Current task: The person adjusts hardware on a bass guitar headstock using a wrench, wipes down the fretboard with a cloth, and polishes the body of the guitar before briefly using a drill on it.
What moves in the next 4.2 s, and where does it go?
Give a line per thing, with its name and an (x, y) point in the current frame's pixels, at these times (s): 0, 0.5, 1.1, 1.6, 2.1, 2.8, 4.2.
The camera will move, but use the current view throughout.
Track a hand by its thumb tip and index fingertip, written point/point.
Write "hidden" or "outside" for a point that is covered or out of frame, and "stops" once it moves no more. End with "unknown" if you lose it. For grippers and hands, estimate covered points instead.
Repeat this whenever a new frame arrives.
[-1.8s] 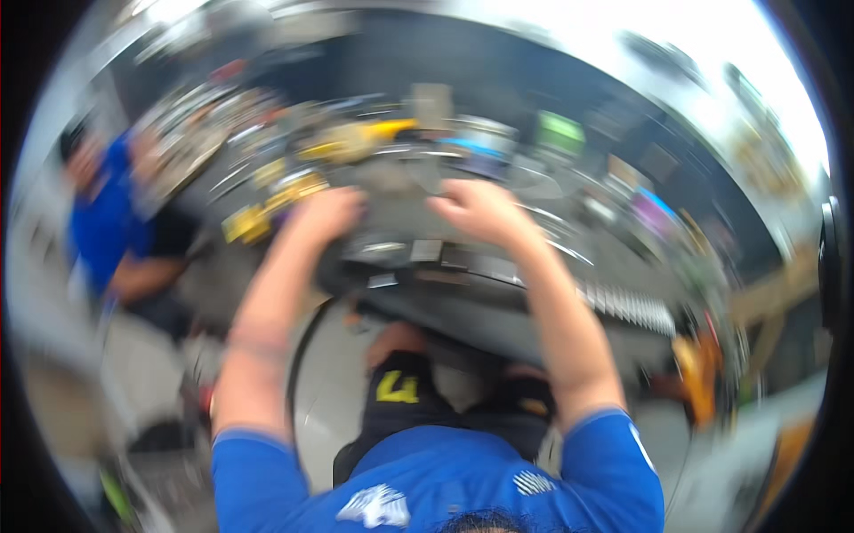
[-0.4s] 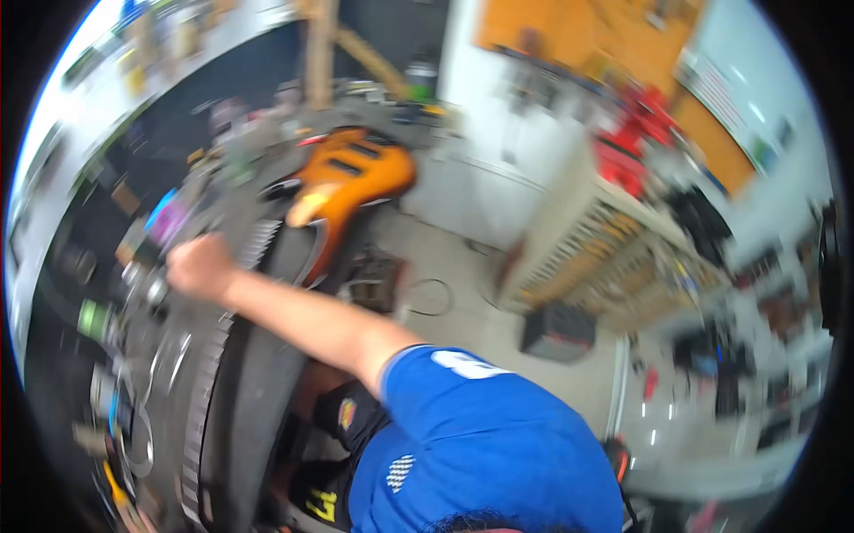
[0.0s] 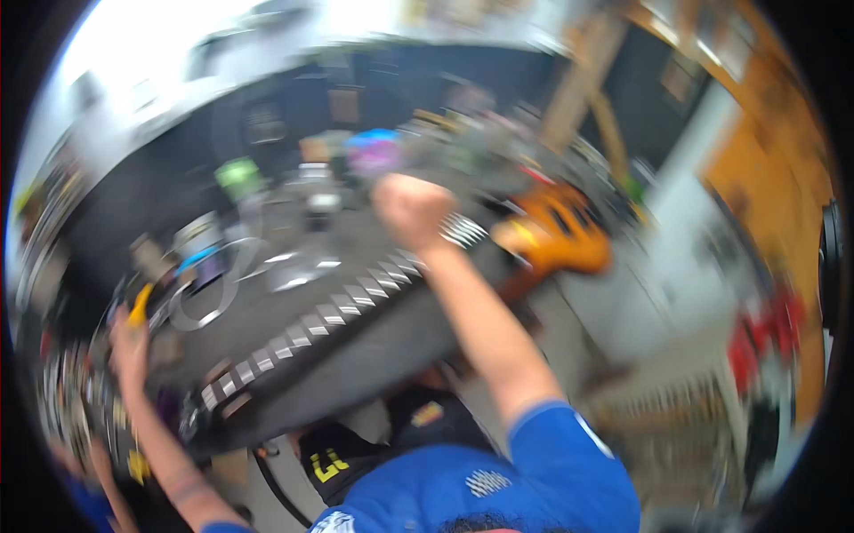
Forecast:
left hand: (140, 326)/(122, 308) (133, 357)/(127, 348) (162, 424)/(158, 414) stops
right hand: (379, 189)/(392, 202) (364, 186)/(385, 198) (206, 402)/(196, 398) (206, 401)/(206, 385) (208, 399)/(207, 385) (205, 407)/(208, 386) (203, 400)/(204, 383)

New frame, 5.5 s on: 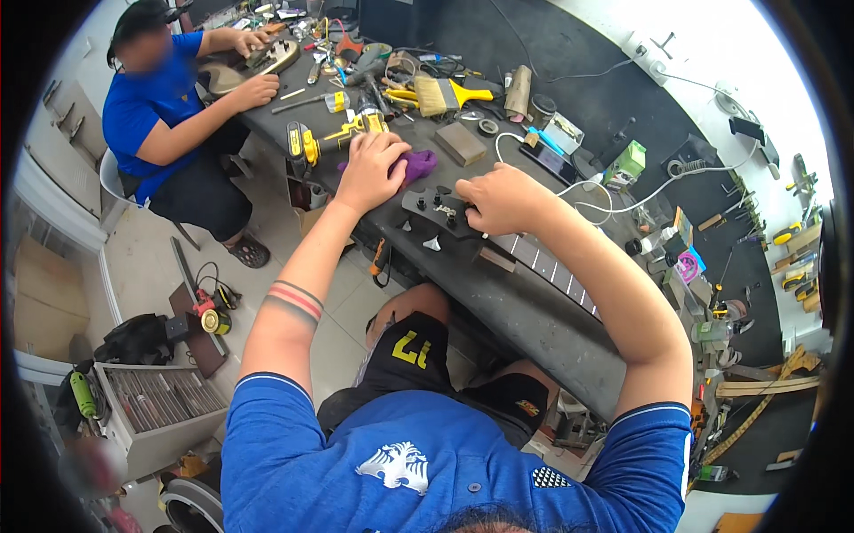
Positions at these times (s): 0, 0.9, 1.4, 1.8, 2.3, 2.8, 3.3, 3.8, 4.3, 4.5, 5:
small metal wrench: (466, 203) (465, 200) (463, 202) (464, 201) (465, 202) (446, 189) (430, 196) (432, 196) (432, 196) hidden hidden
right hand: (472, 211)/(476, 201) (471, 204)/(483, 200) (468, 204)/(481, 200) (471, 205)/(481, 200) (472, 205)/(480, 198) (457, 198)/(466, 187) (438, 198)/(449, 192) (444, 197)/(452, 193) (444, 198)/(450, 192) (444, 195)/(447, 187) (430, 199)/(429, 192)

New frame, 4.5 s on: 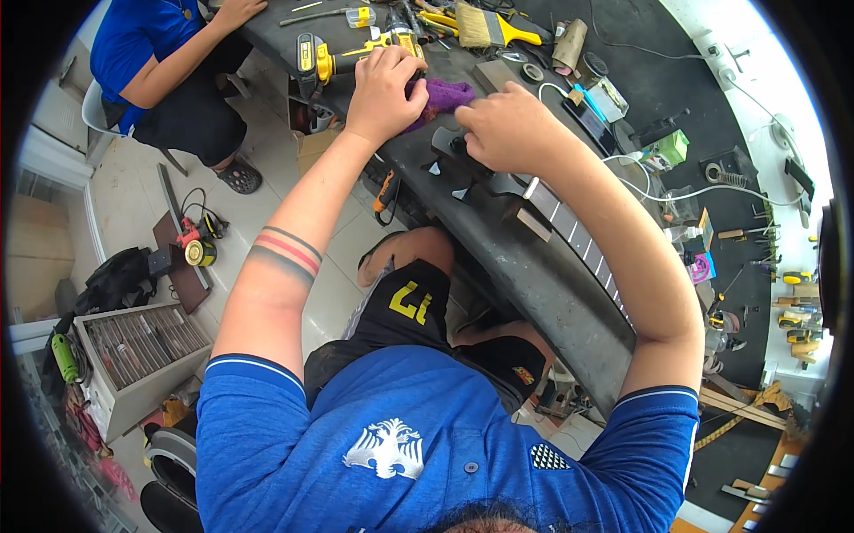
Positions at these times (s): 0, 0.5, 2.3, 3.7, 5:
right hand: (478, 140)/(482, 132) (462, 142)/(461, 134) (463, 143)/(461, 128) (453, 142)/(462, 131) (462, 146)/(464, 131)

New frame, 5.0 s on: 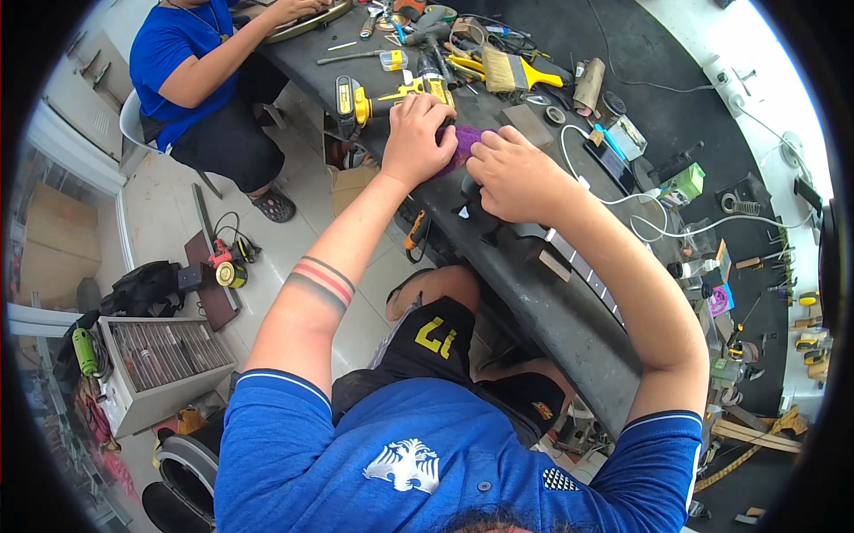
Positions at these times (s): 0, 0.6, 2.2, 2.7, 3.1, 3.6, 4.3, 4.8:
right hand: (489, 190)/(491, 175) (490, 189)/(491, 175) (482, 188)/(490, 175) (483, 188)/(488, 177) (488, 190)/(492, 178) (489, 191)/(491, 179) (485, 190)/(492, 182) (512, 217)/(517, 203)

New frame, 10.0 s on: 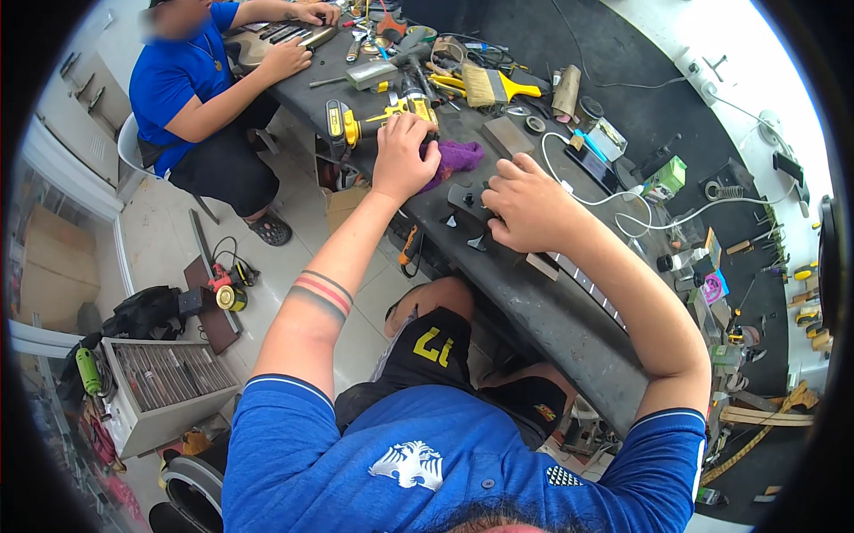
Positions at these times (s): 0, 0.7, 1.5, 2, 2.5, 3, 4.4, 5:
left hand: (434, 145)/(433, 131) (433, 145)/(433, 131) (432, 145)/(432, 131) (434, 145)/(433, 131) (432, 144)/(431, 130) (431, 145)/(432, 131) (470, 177)/(476, 179) (470, 176)/(474, 173)
right hand: (497, 220)/(504, 208) (497, 221)/(507, 212) (497, 223)/(505, 213) (501, 225)/(508, 215) (503, 225)/(502, 216) (499, 225)/(502, 215) (520, 212)/(528, 207) (494, 201)/(499, 194)

